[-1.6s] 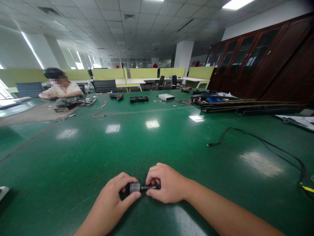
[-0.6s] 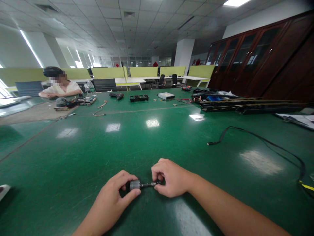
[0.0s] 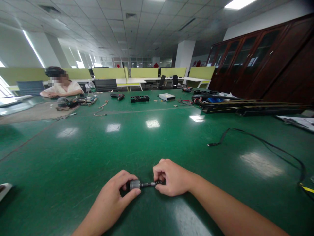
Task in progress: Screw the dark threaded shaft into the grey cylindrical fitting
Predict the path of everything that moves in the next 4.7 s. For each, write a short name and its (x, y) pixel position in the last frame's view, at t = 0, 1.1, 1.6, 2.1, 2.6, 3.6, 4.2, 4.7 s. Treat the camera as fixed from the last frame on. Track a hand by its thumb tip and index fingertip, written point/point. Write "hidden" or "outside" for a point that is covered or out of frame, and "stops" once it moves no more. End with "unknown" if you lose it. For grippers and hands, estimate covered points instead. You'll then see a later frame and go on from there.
dark threaded coil shaft: (160, 182) (147, 186) (147, 186) (148, 186) (147, 187) (160, 182) (157, 184) (147, 186)
right hand: (159, 187)/(158, 184) (151, 192)/(144, 185) (148, 194)/(143, 187) (146, 197)/(144, 189) (146, 197)/(145, 189) (159, 189)/(161, 186) (155, 191)/(156, 187) (151, 191)/(144, 183)

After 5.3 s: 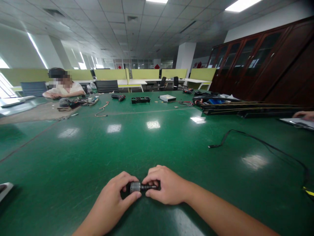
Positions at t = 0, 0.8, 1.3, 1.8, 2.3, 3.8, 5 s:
dark threaded coil shaft: (147, 187) (147, 187) (149, 188) (162, 182) (149, 187) stops
right hand: (147, 196)/(143, 189) (147, 199)/(147, 191) (149, 194)/(151, 190) (161, 187)/(162, 185) (154, 194)/(151, 188) (147, 196)/(146, 188) (147, 200)/(148, 189)

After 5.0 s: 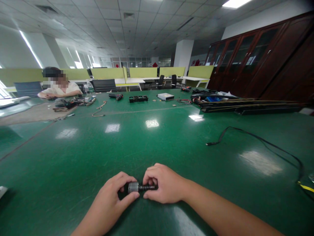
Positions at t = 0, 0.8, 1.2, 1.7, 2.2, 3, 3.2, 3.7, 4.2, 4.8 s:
dark threaded coil shaft: (146, 187) (154, 188) (160, 186) (158, 184) (145, 187) stops
right hand: (145, 200)/(146, 188) (154, 194)/(153, 190) (160, 190)/(159, 188) (157, 189)/(155, 188) (149, 194)/(141, 186) (145, 197)/(143, 190) stops

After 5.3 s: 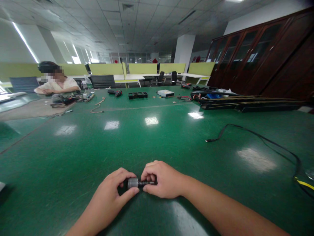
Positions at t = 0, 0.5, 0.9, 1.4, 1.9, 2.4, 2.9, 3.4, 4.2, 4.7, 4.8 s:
dark threaded coil shaft: (145, 183) (145, 183) (148, 182) (156, 175) (148, 181) (145, 182) (144, 182) (144, 182) (149, 182) (157, 175) (158, 175)
right hand: (145, 191)/(144, 185) (146, 191)/(145, 185) (151, 187)/(149, 184) (159, 178)/(155, 178) (149, 185)/(148, 182) (145, 188)/(143, 182) (144, 190)/(141, 183) (143, 190)/(143, 183) (147, 189)/(149, 184) (155, 183)/(156, 180) (155, 183)/(156, 181)

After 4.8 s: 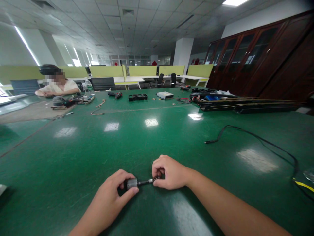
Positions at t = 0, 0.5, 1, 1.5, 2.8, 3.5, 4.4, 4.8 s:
dark threaded coil shaft: (158, 177) (147, 183) (145, 183) (146, 182) (145, 183) (146, 183) (154, 168) (154, 170)
left hand: (137, 188)/(136, 185) (136, 188)/(137, 185) (137, 189)/(137, 185) (137, 190)/(137, 186) (137, 191)/(137, 186) (137, 190)/(136, 186) (131, 183)/(131, 179) (132, 183)/(131, 179)
right hand: (156, 184)/(156, 182) (151, 189)/(141, 183) (144, 196)/(139, 179) (143, 191)/(140, 186) (143, 190)/(142, 185) (146, 189)/(145, 185) (154, 172)/(150, 172) (152, 175)/(147, 175)

